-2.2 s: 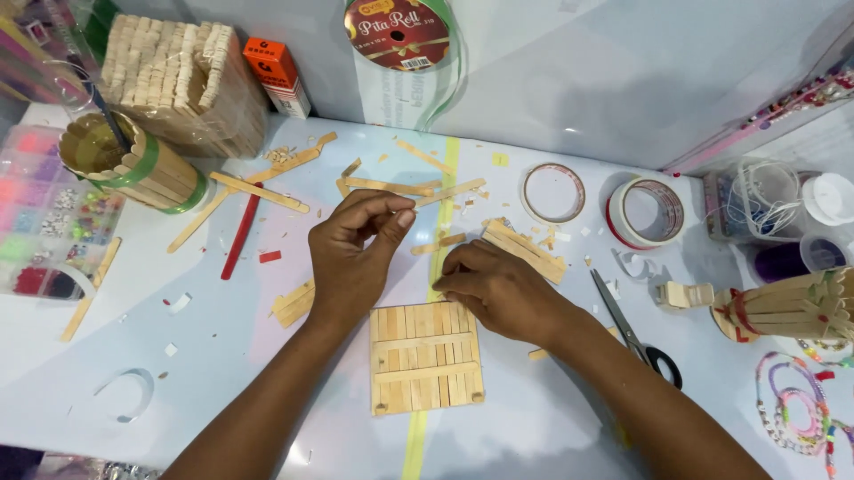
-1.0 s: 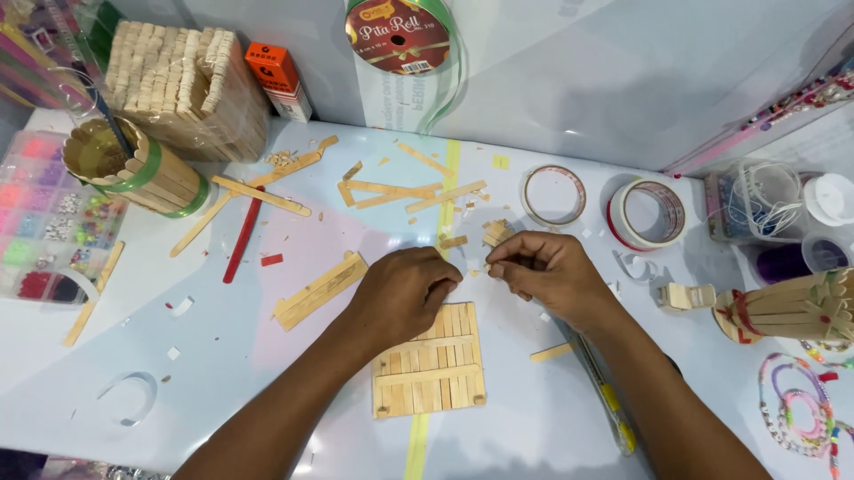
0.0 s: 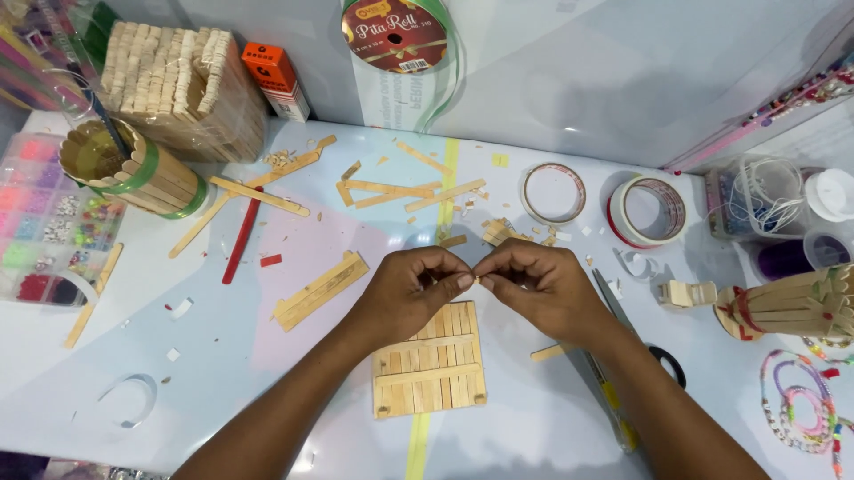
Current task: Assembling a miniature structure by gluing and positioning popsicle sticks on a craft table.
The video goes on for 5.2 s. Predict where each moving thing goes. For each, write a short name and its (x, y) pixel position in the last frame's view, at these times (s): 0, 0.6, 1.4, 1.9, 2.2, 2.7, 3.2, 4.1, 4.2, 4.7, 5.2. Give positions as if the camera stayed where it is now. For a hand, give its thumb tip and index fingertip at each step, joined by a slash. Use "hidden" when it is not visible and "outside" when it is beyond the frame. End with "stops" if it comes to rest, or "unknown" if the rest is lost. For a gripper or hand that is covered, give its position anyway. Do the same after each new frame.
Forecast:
narrow panel of joined sticks: (503, 235) (503, 235) (503, 235) (503, 235) (503, 235) (505, 257) (429, 269) (274, 300) (268, 303) (252, 314) (248, 319)
tiny wood sliver: (475, 277) (459, 261) (389, 199) (389, 199) hidden hidden hidden hidden hidden hidden hidden
left hand: (465, 279)/(472, 283) (452, 263)/(461, 269) (381, 203)/(396, 210) (384, 202)/(394, 212) (348, 186)/(359, 201) (120, 164)/(141, 165) (104, 161)/(130, 161) (133, 159)/(153, 156) (132, 158)/(156, 156) (130, 157)/(152, 156) (133, 158)/(157, 169)
right hand: (488, 283)/(476, 275) (492, 288)/(482, 284) (572, 252)/(572, 243) (606, 292)/(610, 287) (571, 324)/(593, 334) (535, 274)/(545, 257) (483, 264)/(483, 266) (332, 298)/(309, 270) (326, 300)/(312, 276) (308, 308)/(296, 286) (430, 409)/(390, 295)

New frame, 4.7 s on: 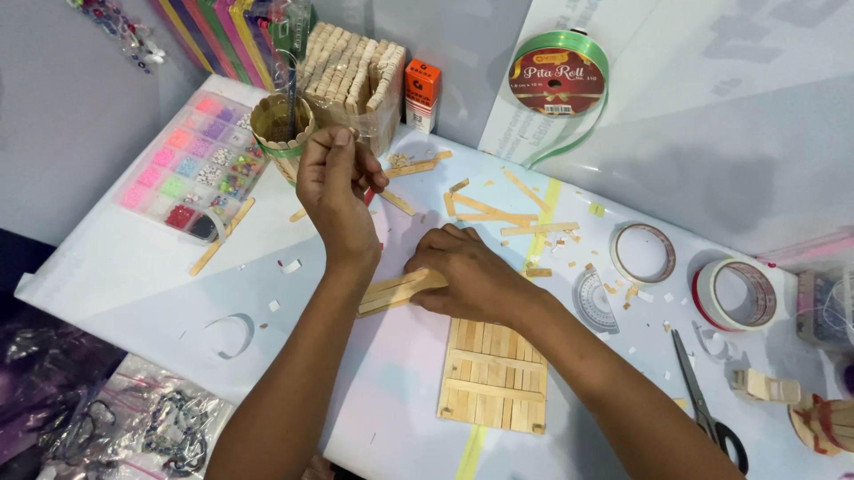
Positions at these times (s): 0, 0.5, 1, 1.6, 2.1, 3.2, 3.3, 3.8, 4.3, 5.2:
square popsicle-stick panel: (494, 373) (491, 374) (486, 330) (502, 318) (502, 318) (504, 324) (504, 322) (493, 341) stops
tiny wood sliver: hidden hidden hidden (527, 232) (546, 254) hidden hidden hidden hidden hidden
left hand: (344, 135)/(355, 138) (346, 136)/(358, 149) (341, 136)/(354, 145) (510, 224)/(514, 229) (542, 252)/(537, 256) (506, 296)/(521, 254) (500, 299)/(517, 254) (488, 261)/(503, 238) (430, 199)/(438, 188) (422, 202)/(429, 191)
right hand: (417, 299)/(410, 277) (502, 426)/(488, 308) (479, 384)/(506, 299) (538, 257)/(542, 236) (551, 259)/(551, 253) (579, 298)/(577, 293) (578, 294)/(572, 289) (572, 247)/(562, 237) (567, 249)/(562, 246) (434, 292)/(423, 295)

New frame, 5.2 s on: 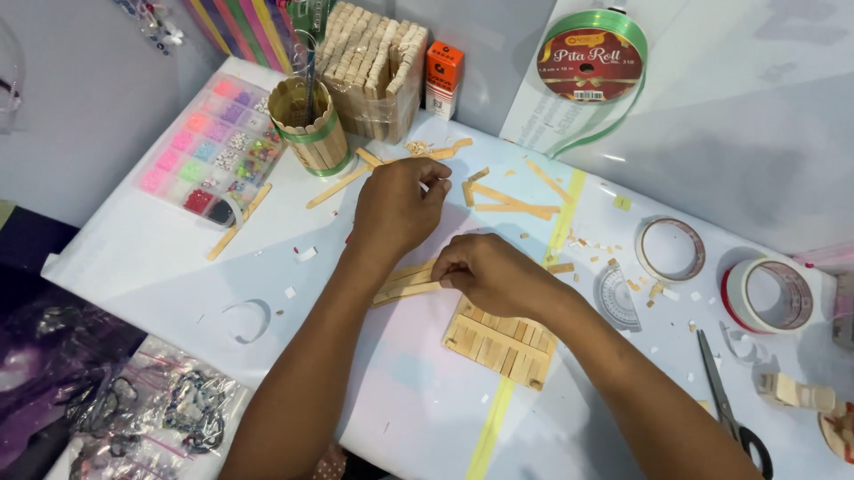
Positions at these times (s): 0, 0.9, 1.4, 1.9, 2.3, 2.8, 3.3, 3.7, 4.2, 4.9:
pale popsicle stick: hidden (571, 339) (605, 286) (637, 278) (619, 311) (585, 331) (574, 341) stops
left hand: (436, 183)/(444, 173) (510, 309)/(532, 269) (573, 336)/(575, 335) (509, 245)/(519, 242) (463, 204)/(478, 195) (515, 258)/(518, 256) (472, 203)/(465, 200) (461, 204)/(468, 195) (530, 328)/(545, 315) (531, 330)/(545, 314)
right hand: (446, 277)/(435, 279) (568, 351)/(564, 342) (599, 311)/(591, 300) (631, 293)/(628, 289) (620, 328)/(611, 315) (582, 348)/(575, 336) (570, 352)/(567, 343) (561, 358)/(569, 336) (561, 354)/(579, 314) (560, 351)/(580, 304)

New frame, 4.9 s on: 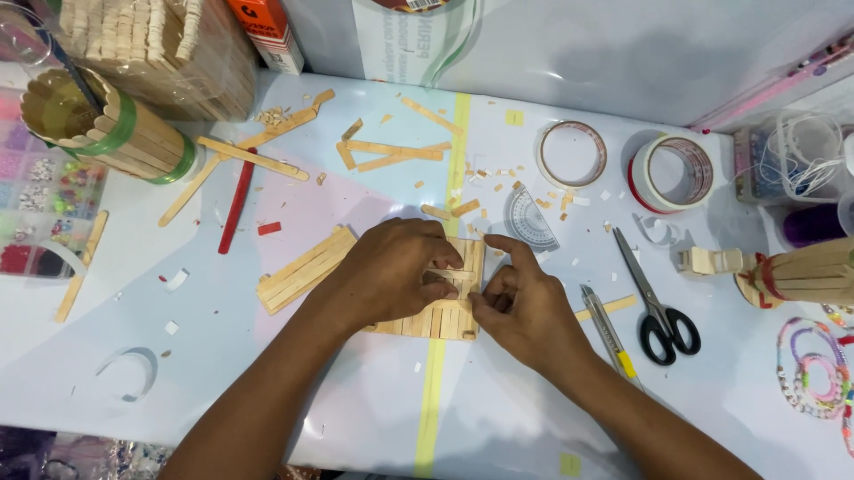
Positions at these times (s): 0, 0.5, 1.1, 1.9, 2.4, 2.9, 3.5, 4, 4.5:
square popsicle-stick panel: (426, 289) (425, 290) (425, 292) (426, 321) stops
pale popsicle stick: (478, 285) (477, 285) (476, 287) (499, 263) (510, 252) (516, 244) (513, 247) (511, 247) (519, 250)
darker tan popsicle stick: (395, 151) (395, 151) (395, 151) (395, 151) (407, 156) (482, 218) (502, 247) (498, 246) (507, 257)
left hand: (442, 289)/(454, 267) (446, 293)/(457, 262) (446, 292)/(458, 260) (418, 248)/(419, 217) (387, 156)/(390, 153) (477, 234)/(485, 211) (498, 265)/(505, 242) (497, 261)/(504, 238) (448, 251)/(452, 231)
right hand: (478, 301)/(489, 244) (481, 306)/(489, 245) (476, 306)/(484, 244) (509, 277)/(502, 260) (517, 263)/(507, 255) (519, 260)/(512, 255) (517, 263)/(508, 253) (516, 263)/(506, 255) (502, 277)/(512, 283)

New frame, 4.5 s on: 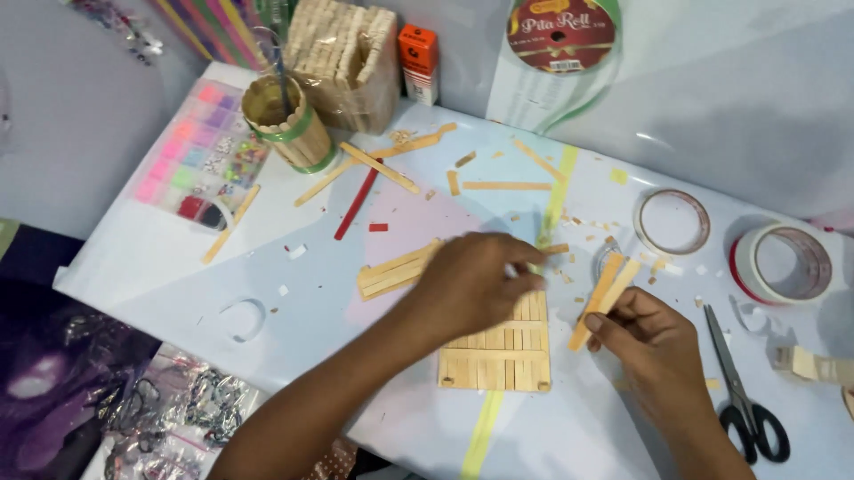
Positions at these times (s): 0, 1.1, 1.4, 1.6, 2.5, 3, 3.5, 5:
narrow panel of joined sticks: (402, 269) (546, 304) (552, 307) (551, 307) (550, 298) (573, 290) (598, 306) (542, 312)
pale popsicle stick: (610, 297) (576, 315) (572, 314) (572, 314) (586, 306) (609, 331) (591, 304) (591, 304)
darker tan popsicle stick: (595, 301) (570, 313) (567, 311) (567, 312) (577, 303) (602, 333) (584, 304) (584, 304)
left hand: (543, 281)/(547, 264) (558, 300)/(535, 285) (565, 306)/(542, 291) (563, 302)/(540, 290) (567, 295)/(547, 281) (565, 288)/(588, 267) (597, 283)/(619, 240) (508, 327)/(469, 340)
right hand: (586, 319)/(595, 326) (569, 337)/(567, 328) (569, 333)/(568, 325) (569, 334)/(569, 326) (584, 326)/(586, 316) (612, 338)/(613, 314) (604, 319)/(597, 304) (573, 352)/(581, 360)

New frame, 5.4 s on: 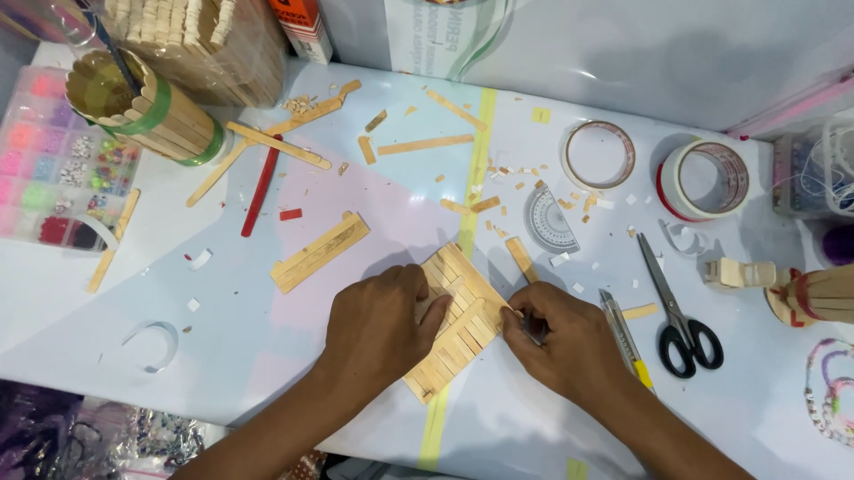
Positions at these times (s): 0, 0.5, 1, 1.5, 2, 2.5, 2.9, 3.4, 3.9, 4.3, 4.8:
square popsicle-stick panel: (442, 324) (444, 325) (446, 326) (442, 325) (440, 328) (430, 325) (428, 322) (435, 299) (442, 282) (450, 281) (445, 272)
narrow panel of joined sticks: (474, 280) (474, 282) (473, 280) (471, 281) (469, 282) (473, 283) (477, 279) (491, 271) (505, 272) (509, 273) (543, 257)
left hand: (443, 301)/(411, 306) (444, 299)/(443, 270) (444, 298)/(446, 268) (443, 297)/(444, 268) (440, 302)/(442, 269) (349, 323)/(345, 291) (369, 349)/(365, 299) (367, 293)/(356, 250) (392, 300)/(375, 239) (423, 331)/(368, 245) (408, 280)/(369, 226)
right hand: (509, 319)/(518, 320) (507, 312)/(509, 322) (505, 307)/(508, 317) (500, 309)/(506, 322) (501, 313)/(505, 322) (499, 315)/(506, 316) (501, 316)/(507, 314) (502, 315)/(512, 319) (500, 313)/(524, 330) (501, 313)/(527, 333) (535, 296)/(548, 323)

